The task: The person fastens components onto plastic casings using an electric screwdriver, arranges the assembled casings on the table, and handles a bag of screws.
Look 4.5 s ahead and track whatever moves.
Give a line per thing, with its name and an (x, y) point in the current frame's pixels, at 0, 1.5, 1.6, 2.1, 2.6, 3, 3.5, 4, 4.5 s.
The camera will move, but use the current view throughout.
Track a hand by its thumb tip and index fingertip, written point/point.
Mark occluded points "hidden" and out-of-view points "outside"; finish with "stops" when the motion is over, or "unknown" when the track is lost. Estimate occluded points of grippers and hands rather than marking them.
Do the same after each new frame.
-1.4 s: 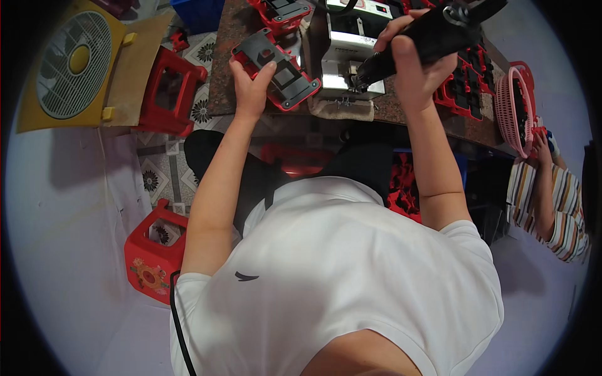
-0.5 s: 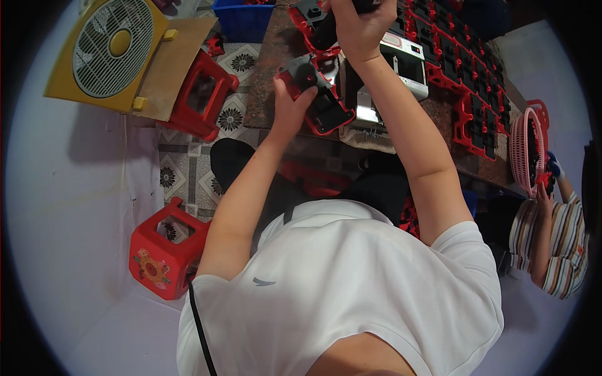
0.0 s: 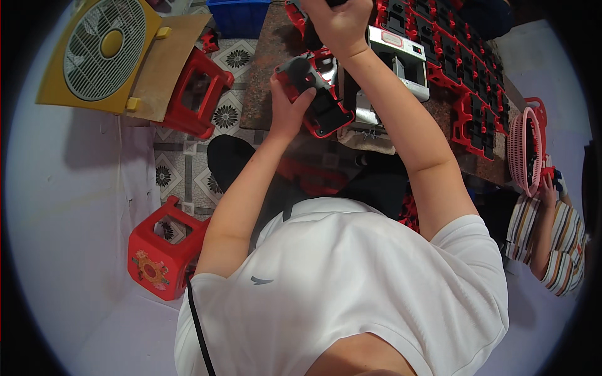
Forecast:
black electric screwdriver: (325, 9) (418, 78) (417, 73) (320, 4) outside (427, 48) (424, 134) (399, 118) (408, 133)
red and black plastic casing: (313, 95) (309, 94) (309, 93) (314, 95) (313, 96) (305, 101) (304, 78) (228, 122) (467, 252)
red and black plastic casing: (301, 19) (301, 19) (301, 19) (301, 19) (301, 19) (301, 19) (301, 19) (314, 21) hidden
left hand: (313, 90)/(290, 68) (307, 88)/(290, 72) (308, 87)/(290, 71) (312, 91)/(289, 69) (314, 90)/(289, 66) (301, 92)/(294, 60) (309, 71)/(317, 48) (169, 101)/(235, 43) (470, 245)/(489, 226)
right hand: outside (422, 37)/(423, 41) (434, 24)/(428, 27) outside (252, 6)/outside (451, 22)/(445, 13) (412, 128)/(422, 109) (383, 130)/(398, 112) (391, 158)/(401, 134)

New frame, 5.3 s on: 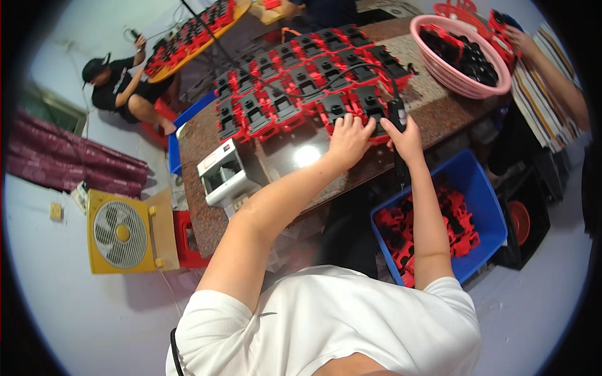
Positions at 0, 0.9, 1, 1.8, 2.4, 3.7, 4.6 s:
black electric screwdriver: (399, 136) (285, 182) (275, 183) (209, 204) (166, 226) (194, 207) (160, 242)
red and black plastic casing: (338, 112) (182, 199) (183, 194) (207, 221) (220, 218) (218, 220) (201, 217)
red and black plastic casing: (370, 107) (204, 184) (206, 179) (202, 158) stops
left hand: (371, 142)/(371, 120) (207, 210)/(197, 196) (207, 203)/(197, 189) (201, 223)/(184, 216) (208, 217)/(195, 213) (207, 218)/(195, 213) (212, 215)/(192, 214)
right hand: (383, 120)/(391, 121) (284, 149)/(271, 141) (271, 153)/(261, 143) (200, 214)/(194, 191) (153, 224)/(161, 215) (177, 200)/(184, 184) (164, 263)/(149, 236)

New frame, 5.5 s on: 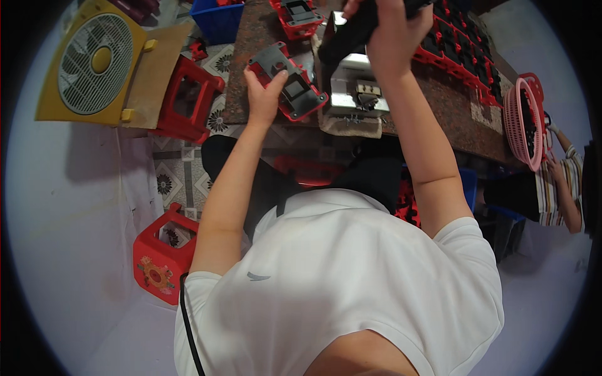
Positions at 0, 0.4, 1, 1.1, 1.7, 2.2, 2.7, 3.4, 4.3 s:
black electric screwdriver: (362, 23) outside outside outside outside outside outside (399, 37) (271, 2)
right hand: outside outside outside outside outside outside outside (367, 29)/(386, 19) outside

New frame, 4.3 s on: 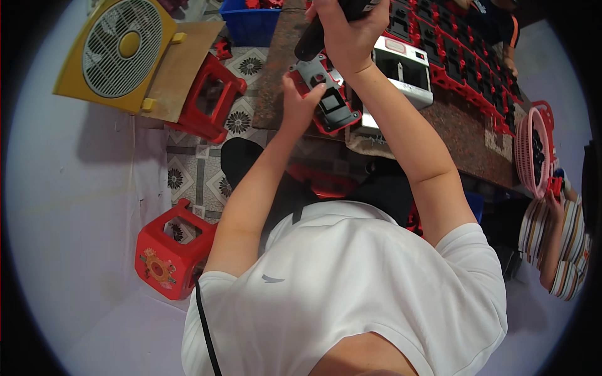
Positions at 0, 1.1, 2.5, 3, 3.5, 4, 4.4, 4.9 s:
black electric screwdriver: (331, 19) (480, 102) (445, 100) (431, 91) (395, 73) (449, 109) (423, 103) (336, 75)
red and black plastic casing: (325, 94) (329, 37) stops
red and black plastic casing: (323, 16) (323, 16) (306, 100) (310, 99) (313, 100) (318, 96) stops
left hand: (323, 85)/(303, 68) (330, 34)/(294, 21) (298, 91)/(287, 85) (307, 92)/(294, 81) (309, 91)/(294, 80) (312, 88)/(298, 79) (322, 89)/(303, 80) (319, 91)/(304, 81)
right hand: outside (476, 90)/(480, 64) (447, 83)/(452, 69) (385, 84)/(411, 71) (351, 83)/(374, 63) (426, 100)/(441, 78) (410, 91)/(423, 64) (290, 111)/(323, 52)

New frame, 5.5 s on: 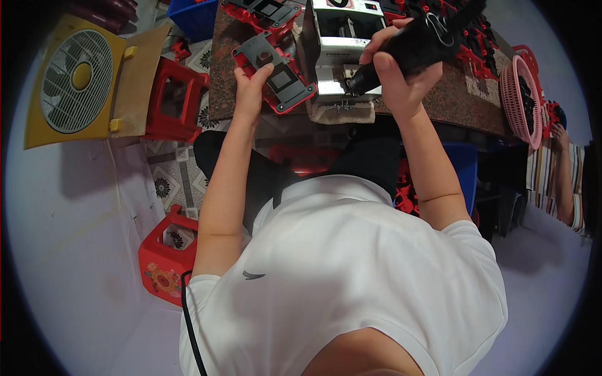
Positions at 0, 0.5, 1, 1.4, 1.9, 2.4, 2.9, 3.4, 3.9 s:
black electric screwdriver: (403, 55) outside outside (462, 26) (408, 44) (367, 14) (419, 55) stops
right hand: (372, 49)/(389, 19) outside outside (487, 1)/outside (370, 41)/(390, 14) outside (389, 55)/(404, 23) (389, 59)/(405, 26) (390, 61)/(408, 27)

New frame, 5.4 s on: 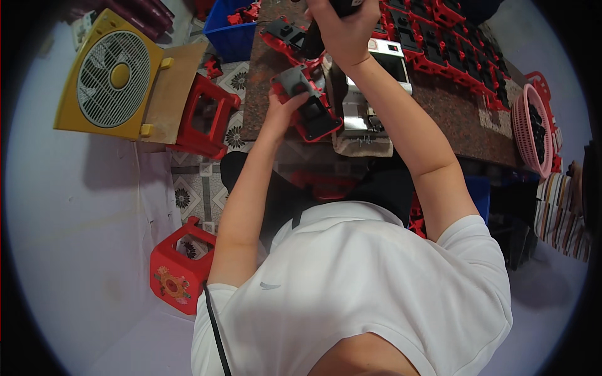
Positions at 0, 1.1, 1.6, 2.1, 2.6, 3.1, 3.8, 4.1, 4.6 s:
black electric screwdriver: (329, 17) (331, 37) (429, 95) (423, 93) (377, 58) (285, 21) (332, 17) (426, 98) (428, 142)
red and black plastic casing: (307, 103) (308, 104) (306, 103) (305, 105) (306, 103) (310, 102) (302, 108) (299, 91) (294, 146)
left hand: (305, 92)/(289, 79) (305, 94)/(292, 83) (304, 92)/(290, 81) (304, 93)/(289, 83) (306, 93)/(295, 81) (308, 92)/(291, 77) (300, 101)/(291, 82) (299, 81)/(304, 66) (296, 145)/(304, 105)
right hand: outside (339, 2)/outside (404, 102)/(417, 59) (405, 94)/(415, 64) outside/(382, 10) (260, 10)/(279, 3) outside (436, 78)/(431, 62) (426, 129)/(428, 114)

